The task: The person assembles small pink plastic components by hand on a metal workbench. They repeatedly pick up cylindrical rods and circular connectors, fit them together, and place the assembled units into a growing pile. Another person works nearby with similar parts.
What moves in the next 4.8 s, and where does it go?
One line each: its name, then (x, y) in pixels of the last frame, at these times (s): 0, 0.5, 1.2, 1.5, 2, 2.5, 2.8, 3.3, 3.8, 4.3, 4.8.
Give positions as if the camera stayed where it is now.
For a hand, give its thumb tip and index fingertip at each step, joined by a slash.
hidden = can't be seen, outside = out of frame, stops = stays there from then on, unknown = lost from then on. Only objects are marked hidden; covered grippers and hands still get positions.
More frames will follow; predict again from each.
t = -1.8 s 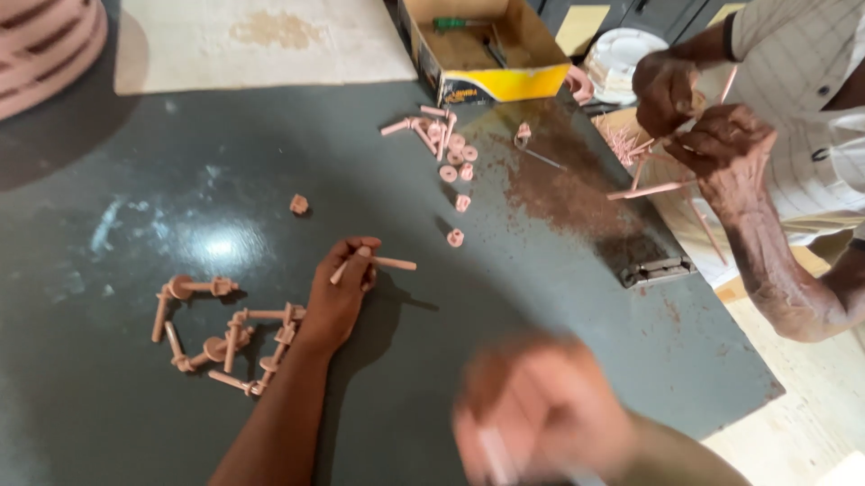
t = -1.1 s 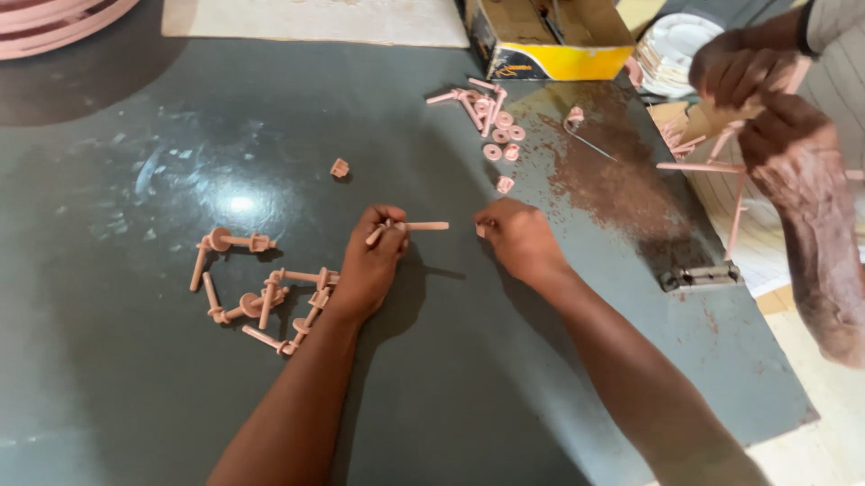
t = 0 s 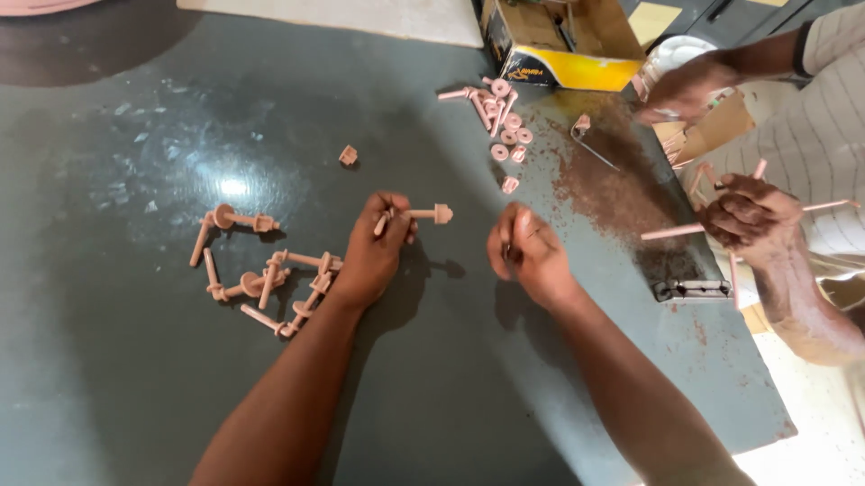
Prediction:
pink L-shaped plastic rod: (409, 213) (409, 219) (302, 231) stops
pink L-shaped plastic rod: (469, 93) (469, 93) (469, 93) (469, 93) (469, 93) (458, 108) (442, 185) (423, 223) (409, 225) stops
pink ribbed plastic nut: (442, 213) (440, 220) (332, 256) stops
pink ribbed plastic nut: (510, 185) (510, 185) (510, 185) (510, 185) (510, 185) (510, 185) (510, 185) (510, 185) (510, 185) (480, 213) (460, 213)
left hand: (403, 216)/(406, 212) (409, 220)/(409, 214) (433, 260)/(443, 249) (435, 252)/(444, 246) (436, 246)/(441, 242) (437, 247)/(439, 243) (410, 223)/(387, 180) (406, 218)/(409, 212) (412, 232)/(412, 225) (411, 227)/(416, 219) (409, 228)/(411, 224)
right hand: (518, 214)/(497, 238) (470, 247)/(472, 223) (434, 157)/(422, 145) (488, 158)/(489, 149) (482, 138)/(480, 122) (472, 130)/(464, 109) (465, 203)/(464, 207) (459, 225)/(454, 215) (424, 228)/(425, 222) (479, 219)/(476, 212) (462, 218)/(455, 205)

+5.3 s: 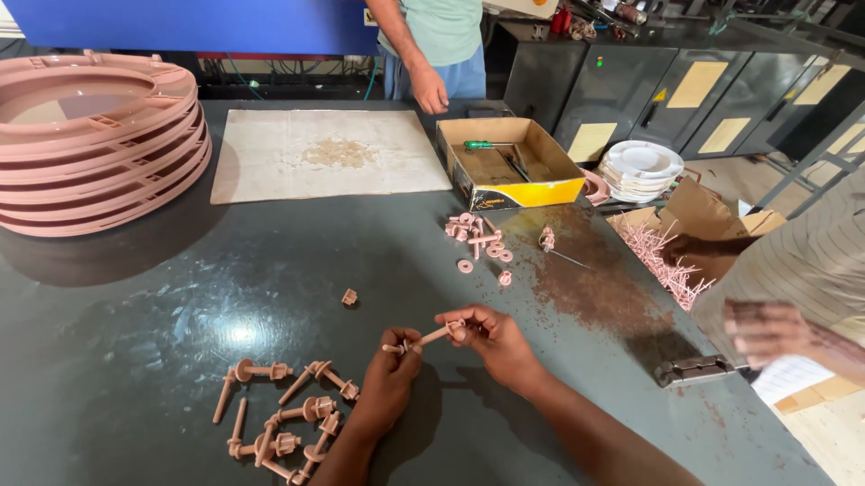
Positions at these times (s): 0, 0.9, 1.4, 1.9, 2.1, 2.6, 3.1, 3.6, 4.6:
pink L-shaped plastic rod: (422, 342) (411, 342) (411, 338) (423, 304) (369, 321) (280, 391) stops
pink L-shaped plastic rod: (485, 239) (485, 239) (485, 239) (485, 239) (485, 239) (485, 239) (475, 235) (404, 336) (399, 329)
pink ribbed plastic nut: (456, 328) (441, 327) (437, 325) (456, 301) (398, 309) (308, 358) stops
pink ribbed plastic nut: (349, 297) (349, 297) (349, 297) (349, 297) (349, 297) hidden hidden hidden (457, 314)
left hand: (417, 346)/(419, 343) (417, 341)/(413, 340) (417, 338)/(414, 337) (427, 352)/(402, 316) (430, 359)/(429, 348) (434, 366)/(435, 357) (436, 357)/(434, 353) (391, 328)/(400, 317) (397, 328)/(398, 317)
right hand: (455, 328)/(447, 319) (492, 306)/(472, 315) (469, 331)/(463, 313) (455, 292)/(451, 298) (396, 304)/(393, 303) (356, 311)/(352, 304) (487, 244)/(477, 233) (436, 323)/(424, 309) (451, 306)/(439, 301)

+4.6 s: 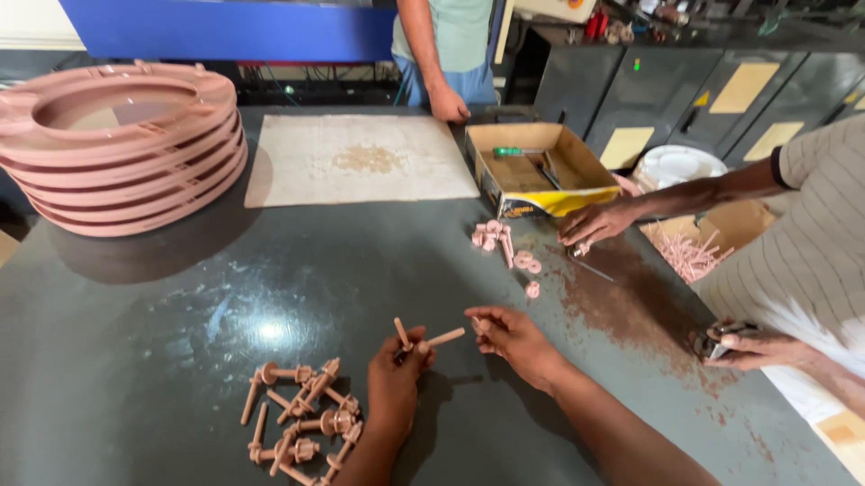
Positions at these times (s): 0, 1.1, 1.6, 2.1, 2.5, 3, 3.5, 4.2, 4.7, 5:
pink L-shaped plastic rod: (423, 346) (442, 348) (436, 346) (441, 363) (438, 356) (445, 348) (443, 351) (434, 348) (450, 359) (449, 304)
pink ribbed plastic nut: (481, 327) hidden hidden hidden (488, 345) (487, 333) (475, 340) (463, 335) (474, 349) (479, 303)
pink plastic washer: hidden (478, 339) (450, 340) (438, 361) (425, 359) (431, 350) (429, 352) (422, 349) (446, 358) (447, 302)
left hand: (421, 339)/(421, 328) (439, 349)/(439, 343) (437, 348)/(439, 340) (460, 364)/(460, 347) (441, 352)/(438, 347) (445, 349)/(439, 342) (443, 352)/(439, 347) (436, 349)/(433, 343) (458, 362)/(448, 351) (455, 363)/(423, 328)
right hand: (475, 318)/(463, 312) (483, 328)/(470, 329) (467, 334)/(466, 328) (464, 360)/(461, 349) (489, 340)/(490, 329) (488, 345)/(482, 328) (542, 318)/(519, 357) (499, 383)/(485, 378) (474, 331)/(472, 356) (473, 284)/(474, 311)

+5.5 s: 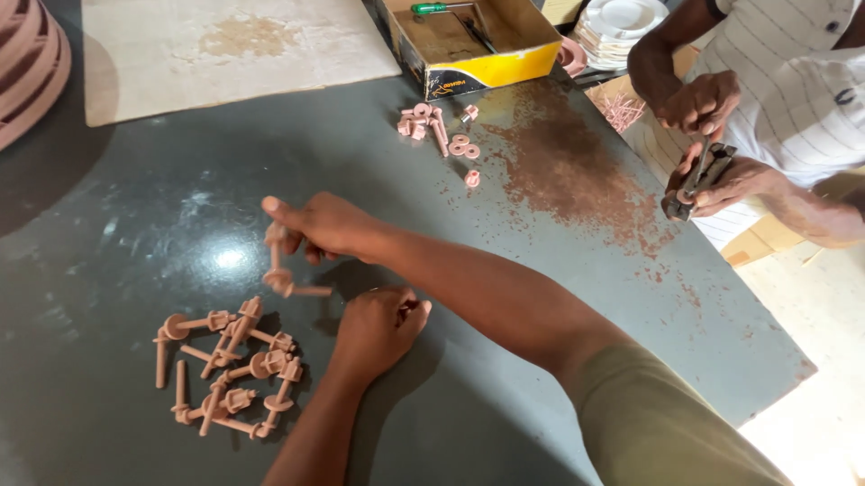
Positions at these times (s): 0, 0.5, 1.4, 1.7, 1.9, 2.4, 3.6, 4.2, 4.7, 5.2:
pink L-shaped plastic rod: (278, 277) (281, 325) stops
pink L-shaped plastic rod: (439, 132) (421, 188) (391, 278) (383, 270) (376, 268) (368, 265) (377, 278) (381, 285) stops
pink ribbed plastic nut: (276, 235) (249, 294) stops
pink ribbed plastic nut: (472, 178) (472, 178) (472, 178) (472, 178) (472, 178) (472, 178) (453, 235) (438, 265) (415, 270) (415, 272)
pink plastic washer: (277, 277) (268, 319) stops
pink plastic washer: (459, 140) hidden hidden (457, 148) (430, 205) (396, 237) (361, 287) (366, 290) stops
left hand: (427, 307)/(410, 312) (426, 294)/(412, 308) (391, 276)/(389, 271) (383, 272)/(384, 266) (378, 267)/(379, 261) (370, 264)/(364, 246) (365, 277)/(359, 272) (372, 286)/(370, 280) stops
right hand: (273, 204)/(290, 251) (457, 144)/(456, 135) (462, 163)/(461, 150) (458, 153)/(455, 144) (440, 214)/(431, 204) (405, 296)/(392, 235) (449, 238)/(446, 227) (431, 269)/(424, 260) (432, 264)/(446, 318) (457, 241)/(454, 266)

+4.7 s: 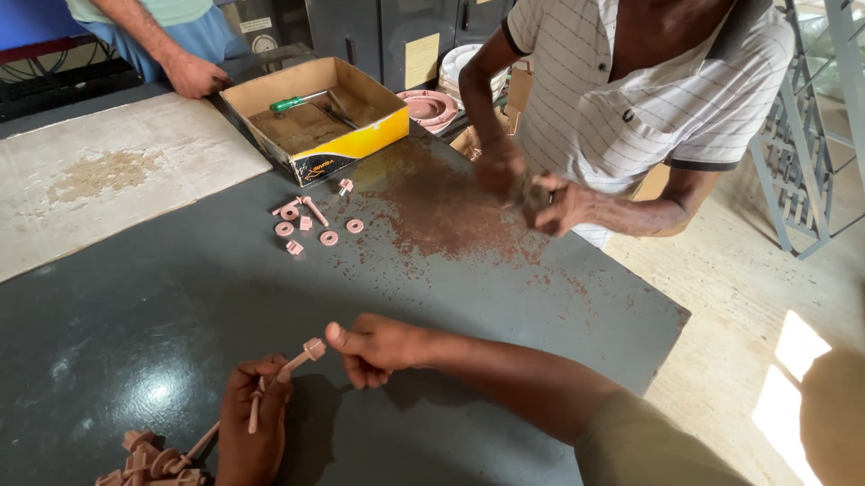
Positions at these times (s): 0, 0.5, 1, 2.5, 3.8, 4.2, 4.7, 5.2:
pink L-shaped plastic rod: (281, 373) (280, 370) (259, 371) (290, 361) (262, 359) (263, 360) (266, 363) (312, 358)
pink ribbed plastic nut: (314, 348) (312, 351) (288, 351) (312, 344) (291, 343) (288, 344) (292, 348) (338, 349)
pink plastic washer: (262, 385) (262, 380) hidden (286, 366) hidden hidden hidden hidden
left hand: (283, 376)/(275, 368) (280, 374)/(273, 370) (272, 355)/(267, 351) (270, 351)/(304, 356) (235, 357)/(263, 365) (234, 358)/(263, 365) (235, 358)/(263, 369) (284, 350)/(286, 349)
right hand: (333, 336)/(364, 382) (353, 306)/(359, 329) (349, 360)/(331, 350) (322, 358)/(316, 342) (349, 329)/(308, 325) (341, 324)/(297, 306) (352, 332)/(296, 334) (314, 323)/(324, 341)

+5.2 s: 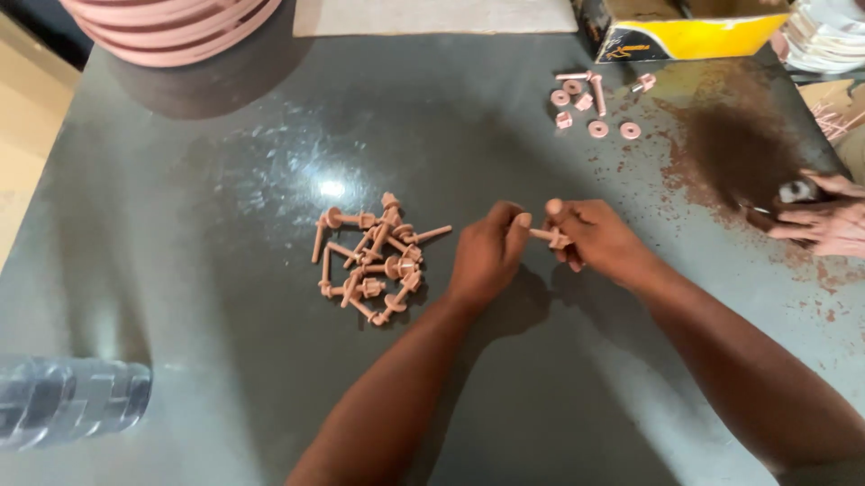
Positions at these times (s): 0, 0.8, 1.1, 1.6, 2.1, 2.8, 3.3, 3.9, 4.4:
pink L-shaped plastic rod: (535, 234) (538, 245) (494, 302) (442, 314) (389, 237) hidden hidden hidden hidden
pink L-shaped plastic rod: (595, 80) (595, 80) (595, 80) (595, 80) (595, 80) (575, 88) (536, 247) (534, 234) (541, 247)
pink ribbed plastic nut: (558, 239) (559, 249) (509, 304) (460, 312) hidden hidden hidden hidden hidden
pink plastic washer: (597, 130) (597, 130) (597, 130) (597, 130) (597, 130) (597, 130) (597, 130) (581, 189) (560, 235)
left hand: (519, 212)/(513, 213) (522, 228)/(516, 236) (484, 301)/(476, 301) (436, 319)/(432, 308) (405, 303)/(392, 294) (424, 313)/(414, 318) (505, 239)/(518, 242) (513, 238)/(520, 230) (521, 243)/(524, 236)
right hand: (547, 203)/(540, 226) (555, 279)/(563, 246) (513, 273)/(508, 311) (460, 288)/(456, 302) (423, 226)/(424, 238) (578, 108)/(577, 100) (538, 235)/(529, 229) (577, 197)/(571, 182) (554, 237)/(548, 223)

